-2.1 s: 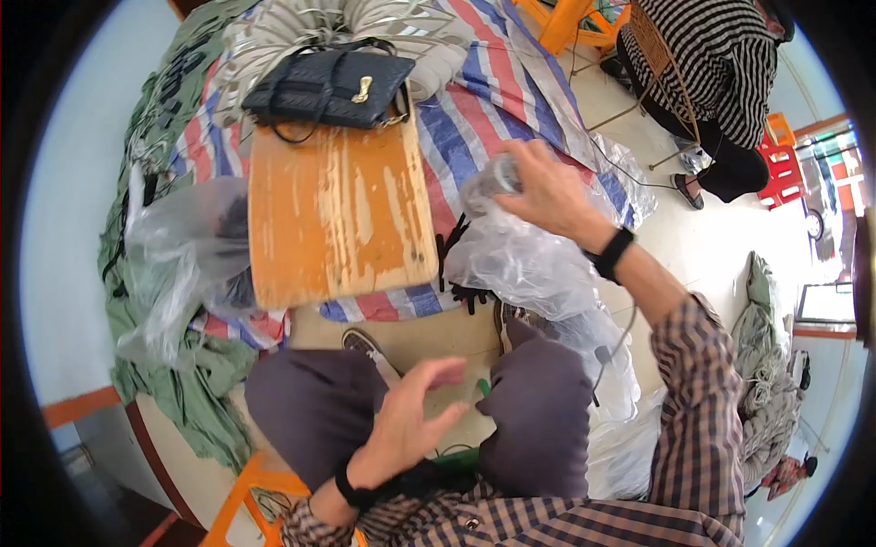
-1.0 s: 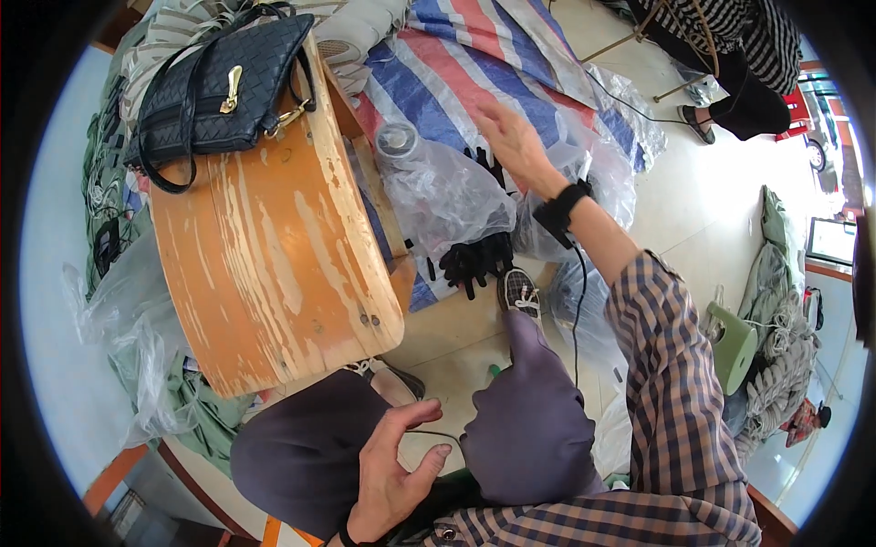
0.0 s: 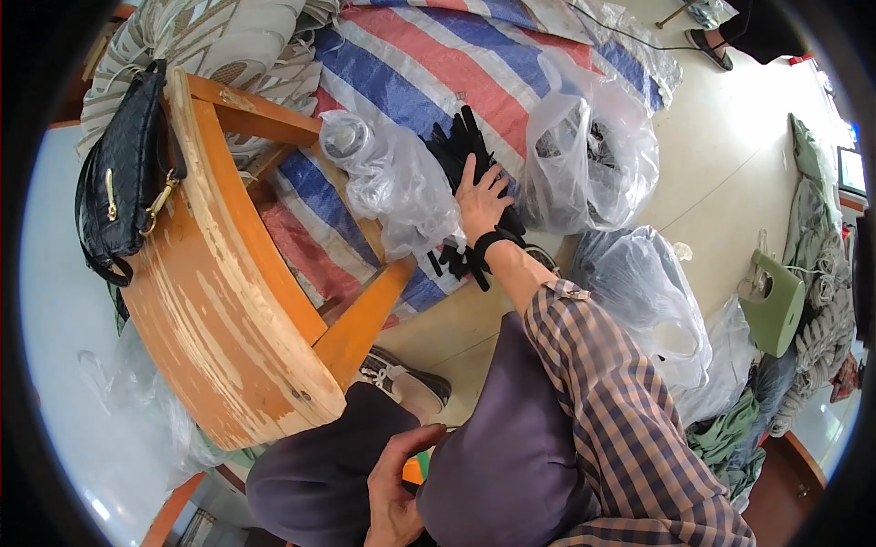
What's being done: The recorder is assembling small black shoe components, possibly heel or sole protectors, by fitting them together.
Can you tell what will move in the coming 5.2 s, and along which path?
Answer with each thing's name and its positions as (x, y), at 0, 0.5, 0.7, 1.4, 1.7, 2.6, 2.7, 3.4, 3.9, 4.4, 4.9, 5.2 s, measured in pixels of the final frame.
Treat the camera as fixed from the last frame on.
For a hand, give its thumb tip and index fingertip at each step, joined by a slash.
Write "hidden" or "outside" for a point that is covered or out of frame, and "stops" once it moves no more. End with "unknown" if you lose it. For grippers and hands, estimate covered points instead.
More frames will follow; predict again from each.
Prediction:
large bundle of black straps: (468, 185) (480, 182) (500, 186) (577, 165) (137, 362) (182, 335) stops
left hand: (448, 471)/(434, 429) (437, 458)/(427, 432) (449, 454)/(424, 428) (441, 438)/(427, 406) (422, 469)/(403, 437) (375, 468)/(346, 442) (363, 465)/(336, 436) (389, 440)/(374, 410) (408, 426)/(394, 395) (414, 427)/(401, 395) (414, 428)/(402, 397) (420, 424)/(411, 395)
right hand: (471, 185)/(476, 153) (478, 184)/(479, 139) (481, 171)/(495, 125) (550, 143)/(526, 86) (111, 381)/(81, 175) (140, 333)/(146, 230) (137, 289)/(153, 206) (661, 183)/(645, 164) (587, 139)/(581, 133) (556, 148)/(550, 122) (556, 153)/(566, 130) (578, 135)/(581, 129)

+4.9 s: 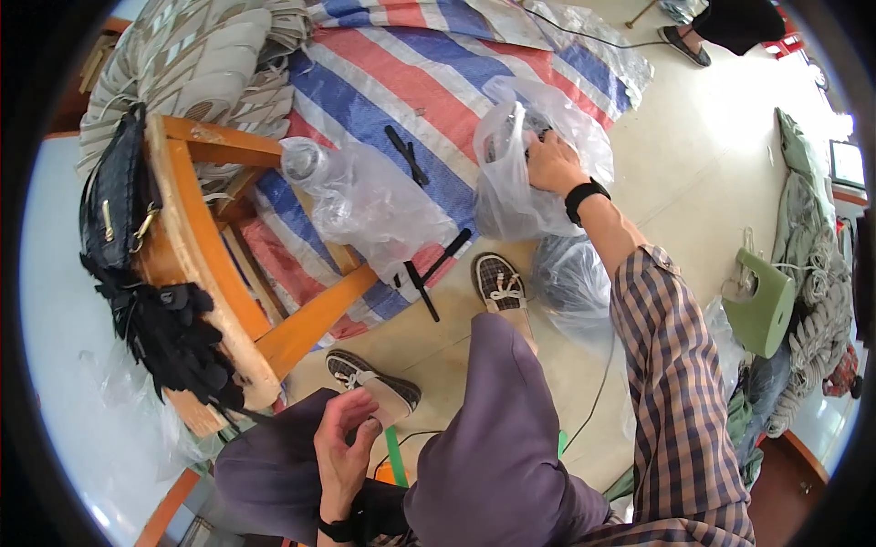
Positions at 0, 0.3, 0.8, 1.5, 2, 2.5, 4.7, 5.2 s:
handful of metal rings: (537, 139) (544, 151) (540, 146) (538, 178) (186, 379) hidden (189, 383) (189, 383)
small bunch of black straps: (422, 291) (422, 291) (422, 291) (422, 291) (422, 291) (422, 291) hidden (364, 399)
left hand: (372, 424)/(361, 395) (377, 421)/(368, 393) (372, 422)/(364, 394) (379, 439)/(359, 409) (346, 463)/(320, 437) (349, 464)/(320, 436) (402, 435)/(390, 408) (378, 421)/(368, 395)
right hand: (520, 163)/(531, 139) (544, 144)/(549, 138) (546, 126)/(543, 130) (519, 125)/(515, 141) (187, 381)/(198, 370) (205, 346)/(192, 347) (407, 272)/(392, 266) (382, 387)/(381, 381)

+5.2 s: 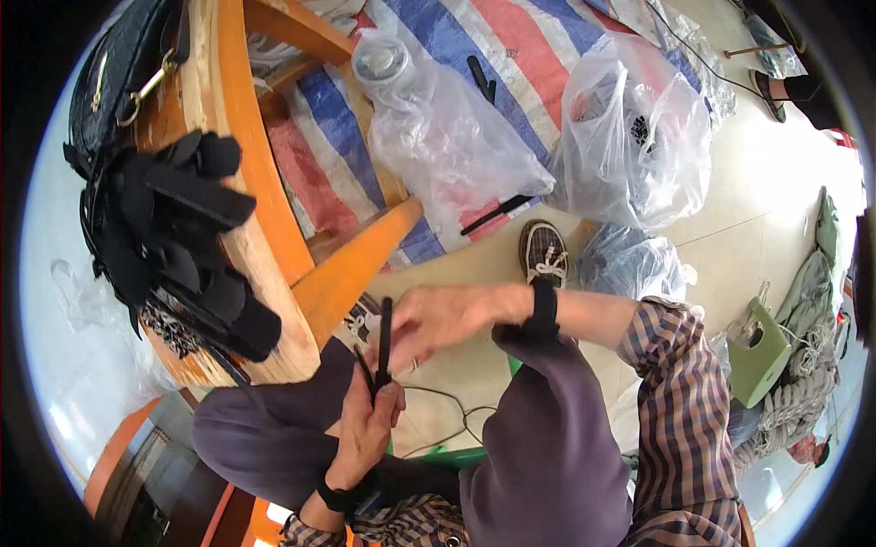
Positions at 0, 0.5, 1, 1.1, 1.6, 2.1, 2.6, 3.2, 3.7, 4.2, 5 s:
clear plastic bag with a jar inside: (441, 137) (441, 137) (441, 137) (441, 137) (441, 137) (406, 118) (428, 132) (428, 132) (428, 132) (422, 147) (451, 72)
small bunch of black straps: (381, 358) (370, 378) (365, 369) (362, 385) (397, 383) (399, 374) (402, 376) (401, 382) (406, 376) (407, 385) (406, 384)
black strap: (495, 213) (473, 222) (441, 270) (432, 285) (418, 359) (419, 355) (417, 354) (416, 358) (418, 361) stops
few black straps: (482, 81) (482, 81) (482, 81) (482, 81) (482, 81) (482, 81) (482, 81) (487, 86) (390, 38) (324, 33) (320, 25)
left hand: (394, 387)/(384, 353) (399, 383)/(405, 380) (391, 376)/(408, 366) (387, 378)/(402, 359) (409, 392)/(426, 382) (411, 386)/(422, 379) (409, 388)/(421, 382) (412, 390)/(425, 384) stops
right hand: (404, 347)/(402, 339) (489, 227)/(480, 216) (477, 253)/(469, 235) (450, 295)/(443, 280) (477, 148)/(492, 111) (417, 192)/(421, 181) (500, 114)/(512, 114) (491, 125)/(503, 113) (399, 68)/(431, 57) (366, 97)/(398, 49) (373, 61)/(348, 22)

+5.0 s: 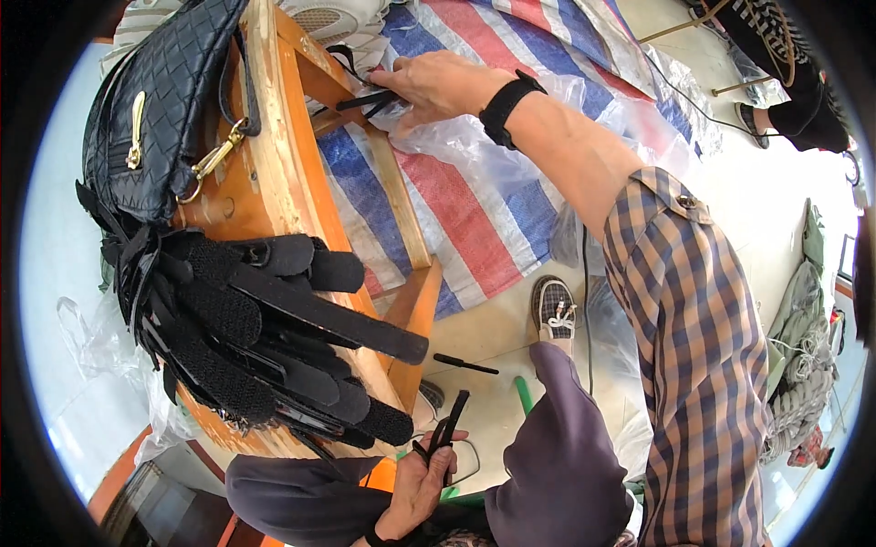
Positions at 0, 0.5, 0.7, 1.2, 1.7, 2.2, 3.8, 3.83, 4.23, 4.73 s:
clear plastic bag with a jar inside: (472, 137) (464, 128) (487, 126) stops
small bunch of black straps: (441, 435) (443, 432) (435, 437) (423, 514) outside outside (456, 542) (458, 540) (478, 534) outside
black strap: (452, 418) (455, 417) (447, 418) (426, 497) outside hidden hidden hidden hidden hidden
few black straps: (363, 89) (389, 56) (440, 89) hidden hidden hidden outside outside outside hidden
left hand: (448, 446)/(460, 437) (451, 443)/(460, 438) (448, 446)/(461, 438) (456, 524)/(467, 511) outside outside outside/(476, 542) outside/(477, 542) outside outside
right hand: (401, 123)/(377, 80) (397, 73)/(396, 63) (434, 80)/(419, 97) (589, 501)/(526, 513) outside outside outside outside (515, 536)/(508, 534) outside/(508, 529)

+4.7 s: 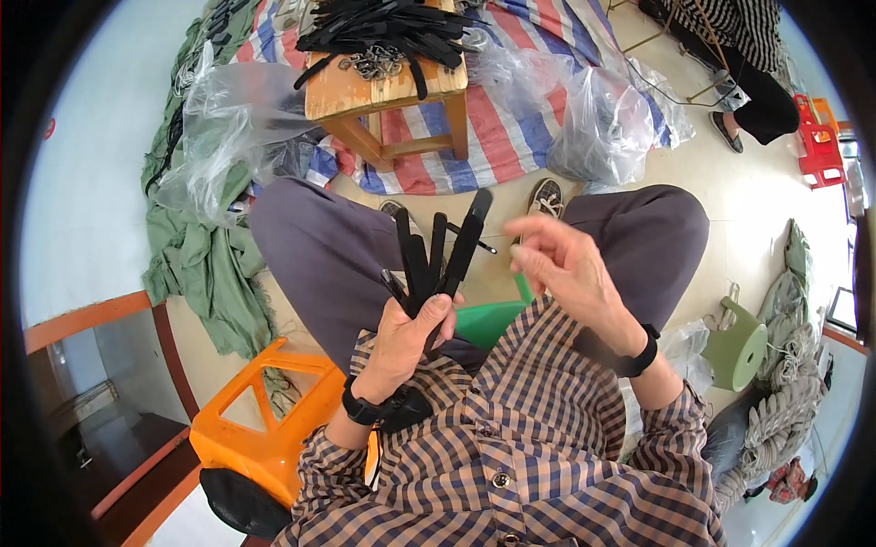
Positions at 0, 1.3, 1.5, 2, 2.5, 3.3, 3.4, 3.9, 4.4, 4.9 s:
small bunch of black straps: (431, 273) (450, 298) (463, 298) (465, 286) (465, 283) (435, 263) (446, 261) (444, 254) (434, 249) (424, 230)
few black straps: (460, 257) (479, 295) (476, 292) (471, 278) (476, 265) (443, 259) (454, 257) (452, 254) (440, 252) (431, 228)
black strap: hidden hidden hidden hidden hidden (528, 149) (519, 129) (501, 132) (486, 134) (486, 134)
black strap with a silver mark: (474, 239) (474, 239) (474, 239) (474, 239) (474, 239) (474, 239) (474, 239) (474, 239) (465, 228) (465, 217)
left hand: (448, 293)/(460, 298) (444, 291)/(476, 286) (475, 323)/(493, 306) (476, 316)/(486, 293) (476, 313)/(483, 298) (437, 278)/(453, 271) (447, 274)/(463, 269) (445, 265)/(456, 264) (439, 254)/(448, 259) (435, 242)/(445, 235)
right hand: (518, 260)/(509, 231) (477, 300)/(479, 298) (473, 301)/(487, 306) (470, 298)/(476, 302) (491, 294)/(485, 284) (525, 168)/(523, 180) (518, 148)/(521, 159) (494, 162)/(506, 171) (475, 257)/(474, 243) (467, 232)/(475, 232)

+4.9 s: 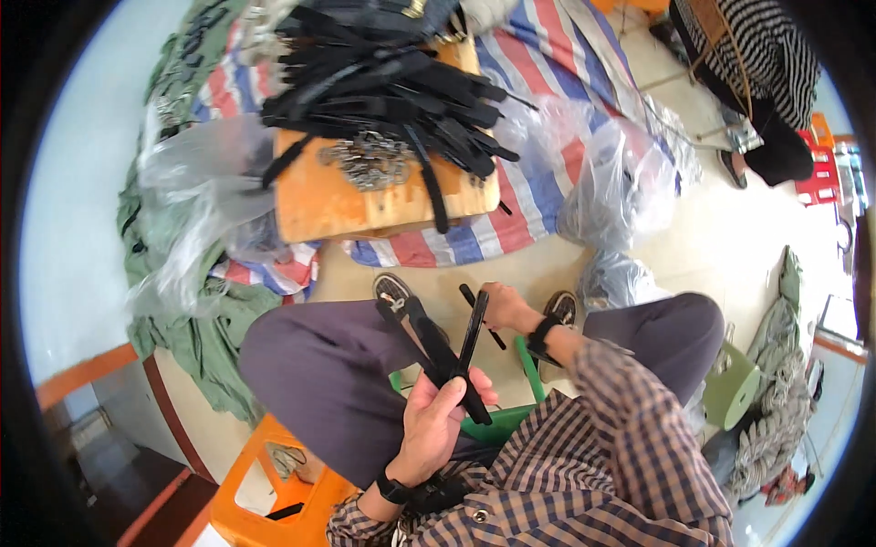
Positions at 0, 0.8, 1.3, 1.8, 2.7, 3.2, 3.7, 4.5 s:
small bunch of black straps: (445, 358) (359, 17) (368, 42) stops
few black straps: (452, 356) (363, 18) (375, 46) stops
black strap with a silver mark: (482, 316) (531, 482) (579, 512) (384, 536) (320, 507) outside outside outside
small metal ring: hidden hidden hidden hidden (399, 156) (419, 191) (544, 471) (583, 471)
left hand: (459, 380)/(468, 367) (340, 61)/(333, 27) (392, 193)/(405, 157) (413, 425)/(421, 400) (403, 421)/(411, 400) (403, 436)/(409, 415) (479, 492)/(488, 457) (532, 498)/(534, 480)
right hand: (476, 308)/(485, 307) (527, 392)/(519, 374) (554, 361)/(546, 359) (455, 316)/(453, 295) (402, 152)/(409, 140) (445, 176)/(437, 186) (576, 471)/(556, 463) (604, 468)/(585, 462)

